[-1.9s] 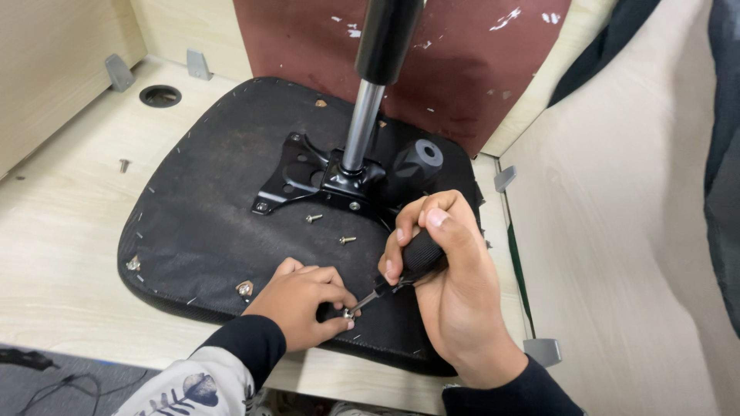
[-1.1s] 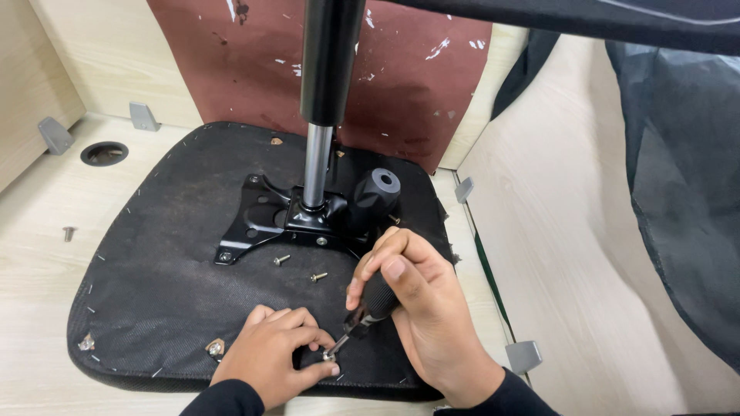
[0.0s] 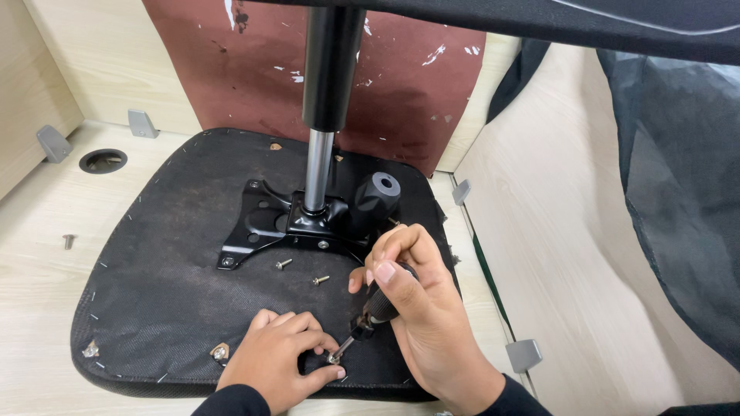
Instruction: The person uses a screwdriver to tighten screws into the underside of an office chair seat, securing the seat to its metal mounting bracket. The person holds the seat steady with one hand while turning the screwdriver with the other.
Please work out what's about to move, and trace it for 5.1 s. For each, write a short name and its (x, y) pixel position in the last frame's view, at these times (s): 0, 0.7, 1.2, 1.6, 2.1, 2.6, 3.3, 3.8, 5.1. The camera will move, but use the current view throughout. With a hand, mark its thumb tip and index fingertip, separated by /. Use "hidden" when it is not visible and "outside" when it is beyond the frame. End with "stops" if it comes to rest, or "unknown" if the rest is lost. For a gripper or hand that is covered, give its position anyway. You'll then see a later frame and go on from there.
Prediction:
right hand: (382, 258)/(385, 261) (409, 249)/(386, 276) (386, 257)/(382, 256) (389, 254)/(375, 276) (388, 265)/(388, 264) (405, 252)/(374, 259) (400, 262)/(400, 298) (393, 271)/(395, 271) (406, 253)/(393, 234)

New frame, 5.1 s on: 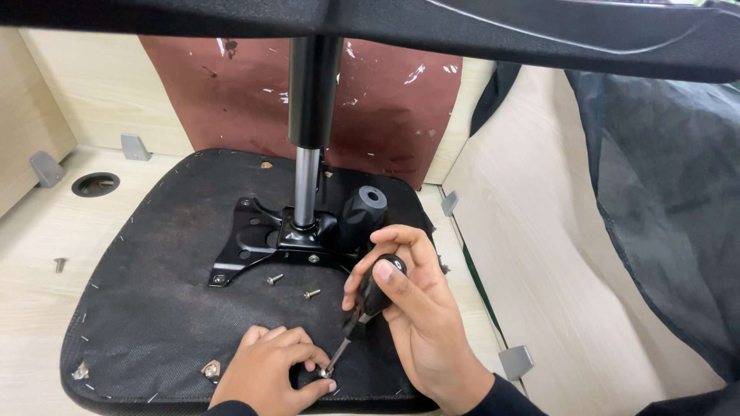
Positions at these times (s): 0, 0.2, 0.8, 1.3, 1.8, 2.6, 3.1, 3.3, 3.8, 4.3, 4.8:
black-handled screwdriver: (363, 310) (359, 309) (357, 305) (358, 297) (356, 296) (366, 317) (362, 325) (364, 319) (366, 309) (363, 319) (356, 307)
right hand: (386, 261)/(374, 243) (387, 258)/(357, 257) (394, 253)/(356, 239) (384, 244)/(364, 236) (385, 248)/(360, 232) (392, 258)/(382, 262) (379, 259)/(374, 286) (381, 256)/(381, 267) (407, 246)/(374, 264) (382, 276)/(377, 258) (397, 258)/(351, 251)

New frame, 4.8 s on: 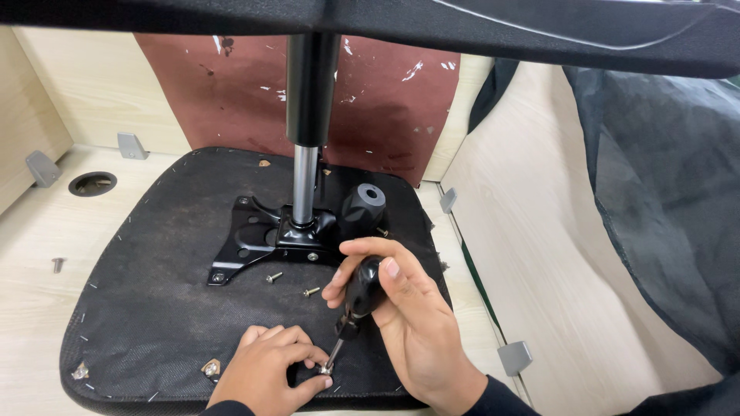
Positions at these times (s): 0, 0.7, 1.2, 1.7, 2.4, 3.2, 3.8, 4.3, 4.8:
black-handled screwdriver: (355, 307) (360, 308) (360, 302) (373, 293) (405, 286) (431, 285) (431, 252) (426, 245) (423, 245)
small silver screw: (326, 370) (328, 369) (327, 371) (327, 361) (313, 333) (279, 297) (254, 271) stops
left hand: (327, 384)/(326, 363) (325, 380)/(327, 363) (326, 383)/(327, 365) (326, 372)/(322, 362) (317, 337)/(311, 329) (285, 277)/(270, 263) (368, 300)/(368, 276) stops
right hand: (396, 258)/(349, 252) (379, 259)/(378, 254) (408, 241)/(360, 250) (429, 236)/(384, 238) (475, 245)/(438, 240) (500, 246)/(482, 243) (465, 224)/(471, 217) (457, 215)/(463, 209) (458, 205)/(447, 216)

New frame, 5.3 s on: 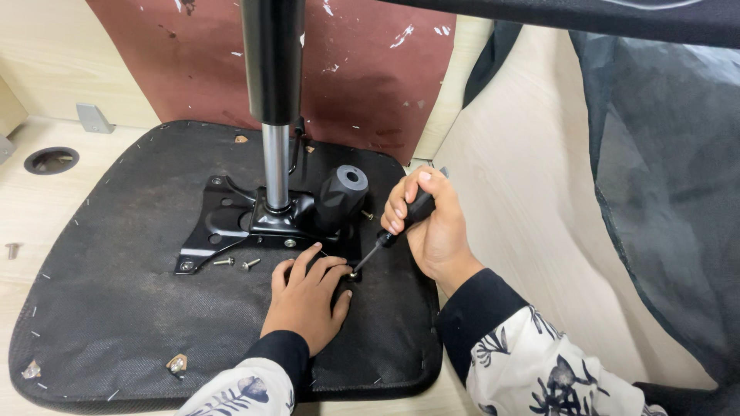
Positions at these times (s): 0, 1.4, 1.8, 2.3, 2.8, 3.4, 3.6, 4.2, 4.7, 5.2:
black-handled screwdriver: (397, 226) (392, 222) (393, 222) (394, 220) (385, 220) (388, 222) (388, 217) (381, 222) stops
left hand: (347, 294)/(348, 266) (341, 293)/(343, 264) (344, 294)/(345, 264) (345, 291)/(347, 261) (341, 292)/(344, 260) (339, 294)/(342, 262) (340, 293)/(344, 261) (351, 276)/(341, 267) stops
right hand: (425, 176)/(416, 200) (434, 166)/(420, 184) (426, 171)/(402, 188) (420, 169)/(408, 194) (416, 170)/(403, 195) (428, 169)/(415, 186) (427, 163)/(415, 177) (416, 173)/(398, 188) (410, 174)/(403, 178) (411, 162)/(406, 173)

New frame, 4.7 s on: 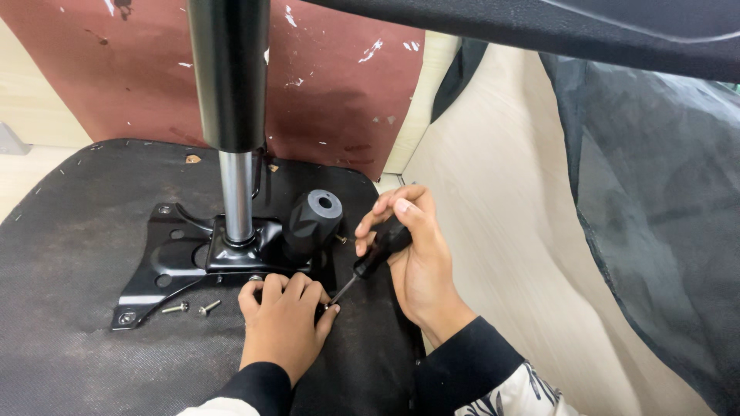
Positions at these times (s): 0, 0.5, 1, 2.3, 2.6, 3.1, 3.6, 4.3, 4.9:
black-handled screwdriver: (371, 259) (369, 252) (360, 253) (349, 249) (356, 252) (348, 262) (351, 261) (358, 267) (364, 263)
right hand: (405, 205)/(395, 209) (404, 190)/(397, 202) (395, 193)/(371, 200) (383, 181)/(351, 193) (390, 186)/(365, 201) (359, 203)/(354, 218) (365, 199)/(366, 217) (378, 211)/(378, 218) (385, 203)/(393, 221)

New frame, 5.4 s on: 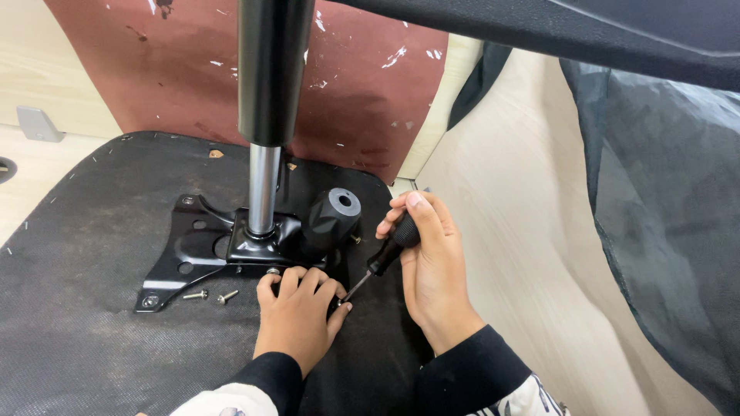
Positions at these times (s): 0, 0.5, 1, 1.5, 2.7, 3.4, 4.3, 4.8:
right hand: (418, 196)/(397, 204) (428, 209)/(421, 218) (423, 223)/(415, 227) (421, 207)/(402, 204) (430, 209)/(413, 225) (433, 207)/(423, 222) (416, 196)/(412, 211) (420, 198)/(394, 202)

